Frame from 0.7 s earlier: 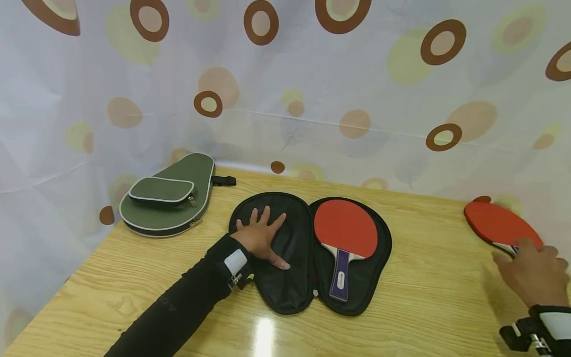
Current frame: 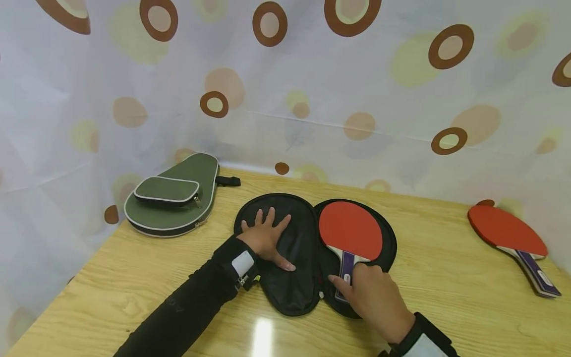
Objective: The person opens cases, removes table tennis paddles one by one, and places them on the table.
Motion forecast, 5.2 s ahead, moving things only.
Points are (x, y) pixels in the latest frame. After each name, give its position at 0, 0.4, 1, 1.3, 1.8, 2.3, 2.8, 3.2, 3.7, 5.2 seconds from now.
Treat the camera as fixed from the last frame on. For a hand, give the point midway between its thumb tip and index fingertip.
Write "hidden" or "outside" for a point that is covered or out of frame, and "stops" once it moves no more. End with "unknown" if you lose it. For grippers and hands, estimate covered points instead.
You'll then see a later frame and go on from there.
red table tennis paddle: (351, 239) (353, 237) (361, 232) (396, 214) (438, 216) (440, 224) (440, 227) (440, 228) (443, 227) (446, 228)
right hand: (346, 283) (355, 274) (371, 267) (403, 252) (443, 250) (446, 257) (446, 258) (451, 259) (453, 260) (456, 261)

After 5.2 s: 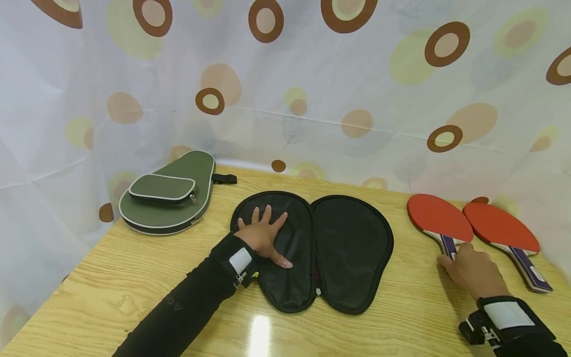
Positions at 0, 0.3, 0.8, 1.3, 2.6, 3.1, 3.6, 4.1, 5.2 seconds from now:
maroon paddle case with black lining: (313, 252) (313, 252) (313, 252) (313, 252) (313, 249) (324, 246) (323, 239) (323, 237) (326, 242)
right hand: (451, 258) (448, 253) (363, 244) (343, 266) (346, 270) (345, 270) (328, 269) (332, 270) (351, 278)

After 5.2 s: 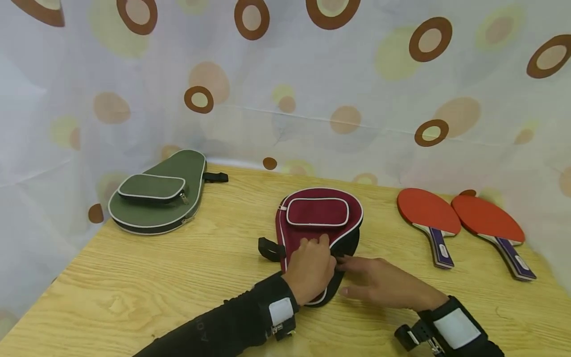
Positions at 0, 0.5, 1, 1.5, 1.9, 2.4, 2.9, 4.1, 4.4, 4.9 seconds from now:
maroon paddle case with black lining: (318, 238) (317, 241) (317, 240) (320, 242) (320, 244) (322, 246) (319, 248) stops
left hand: (332, 251) (340, 264) (337, 276) (327, 276) (310, 269) (298, 261) (292, 251) (312, 279) (312, 272) (306, 259)
right hand: (341, 272) (353, 233) (333, 238) (341, 246) (348, 250) (364, 237) (362, 262) (342, 279) (335, 282) (330, 288)

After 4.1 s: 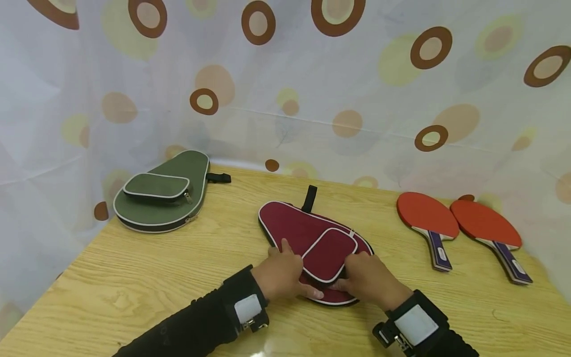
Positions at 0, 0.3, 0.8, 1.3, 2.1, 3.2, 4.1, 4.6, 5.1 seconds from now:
maroon paddle case with black lining: (319, 249) (320, 249) (320, 251) (317, 250) (313, 253) (309, 253) (299, 243) (282, 228) (270, 220)
left hand: (313, 279) (313, 272) (308, 260) (305, 257) (299, 252) (325, 284) (318, 274) (300, 256) (286, 245)
right hand: (343, 280) (336, 282) (331, 288) (340, 258) (329, 266) (327, 268) (330, 258) (339, 251) unknown

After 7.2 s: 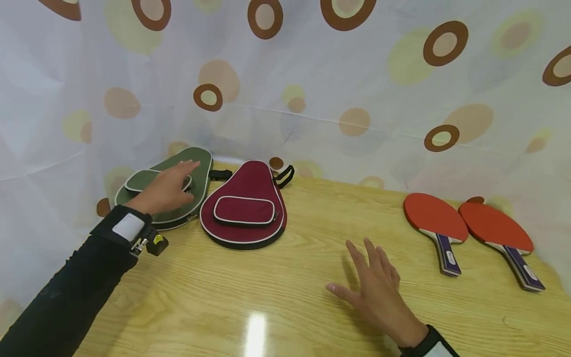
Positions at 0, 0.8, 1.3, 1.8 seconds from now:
left hand: (206, 182) (187, 183) (185, 183) (177, 174)

